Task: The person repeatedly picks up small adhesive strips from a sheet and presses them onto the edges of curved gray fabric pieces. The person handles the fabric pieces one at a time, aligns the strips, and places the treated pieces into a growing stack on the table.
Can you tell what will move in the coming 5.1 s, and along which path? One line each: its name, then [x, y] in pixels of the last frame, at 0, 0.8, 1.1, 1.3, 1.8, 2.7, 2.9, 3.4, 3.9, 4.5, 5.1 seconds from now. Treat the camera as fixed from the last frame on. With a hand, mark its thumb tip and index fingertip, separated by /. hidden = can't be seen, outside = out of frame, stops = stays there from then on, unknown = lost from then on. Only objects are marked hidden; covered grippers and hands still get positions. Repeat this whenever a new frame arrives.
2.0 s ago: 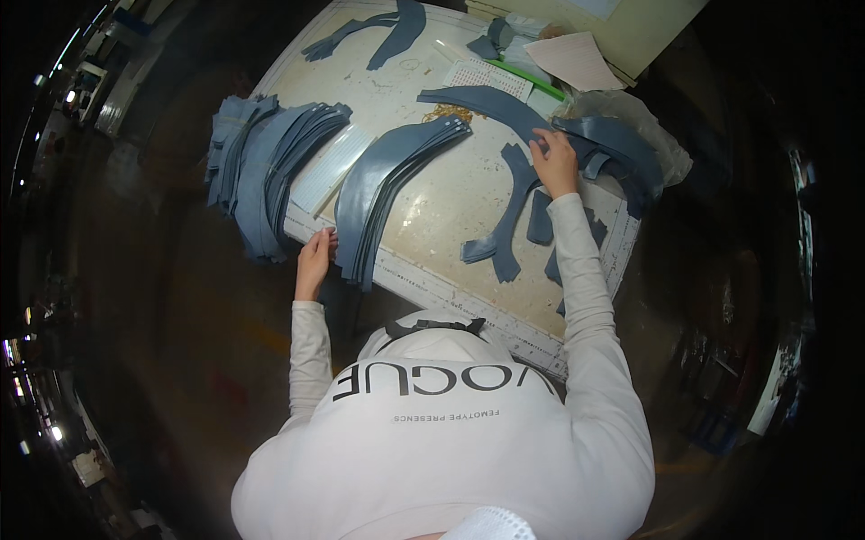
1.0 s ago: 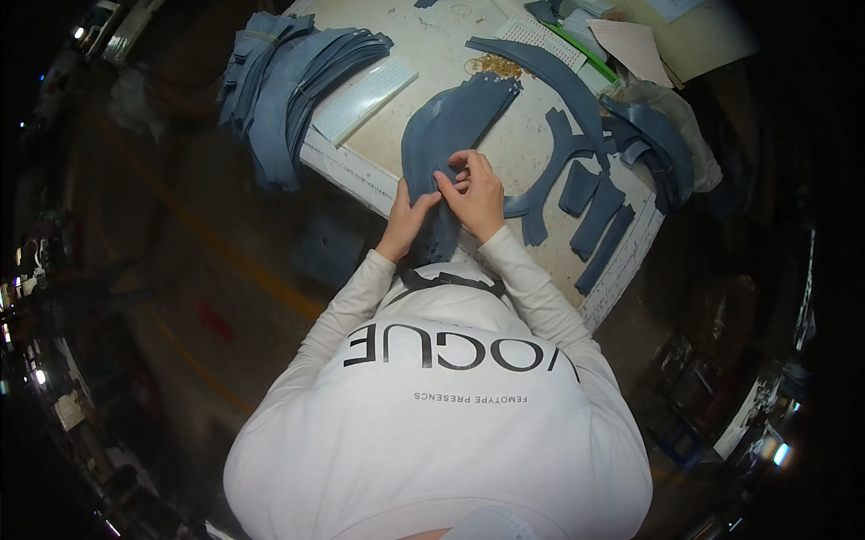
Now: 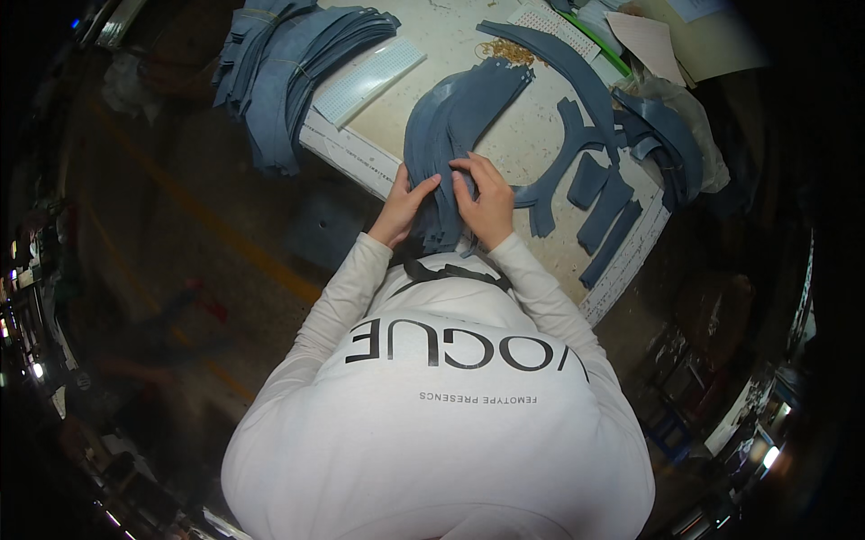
right hand: [455, 178]/[459, 160] [446, 185]/[457, 167] [446, 186]/[456, 166] [452, 184]/[458, 163] [451, 184]/[456, 169] [441, 185]/[454, 171] [442, 185]/[454, 171] [447, 184]/[455, 170] [449, 185]/[456, 170] [441, 192]/[451, 176] [450, 190]/[452, 174]

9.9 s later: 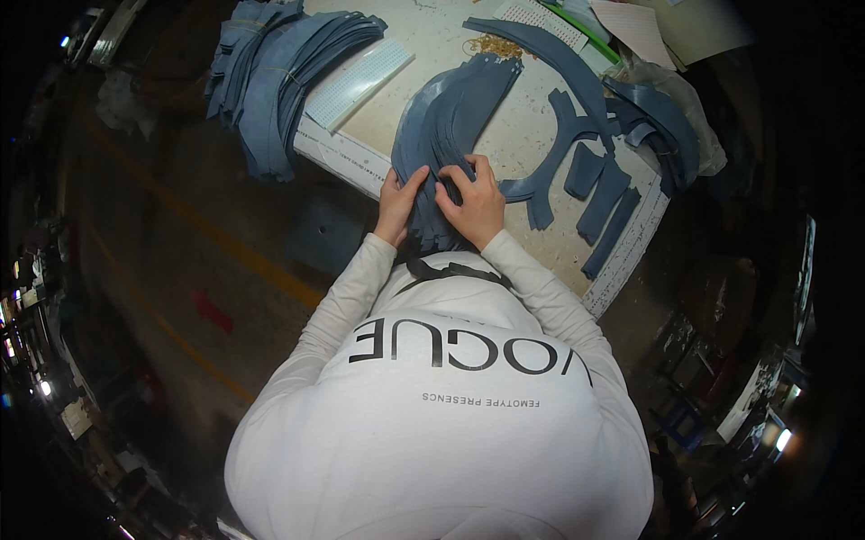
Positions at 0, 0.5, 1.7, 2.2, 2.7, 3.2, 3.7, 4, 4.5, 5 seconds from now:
left hand: [423, 169]/[420, 160] [414, 168]/[416, 163] [418, 170]/[417, 164] [417, 170]/[419, 164] [416, 171]/[417, 165] [416, 175]/[415, 166] [415, 179]/[414, 166] [417, 176]/[416, 166] [421, 176]/[416, 164] [404, 169]/[413, 165]

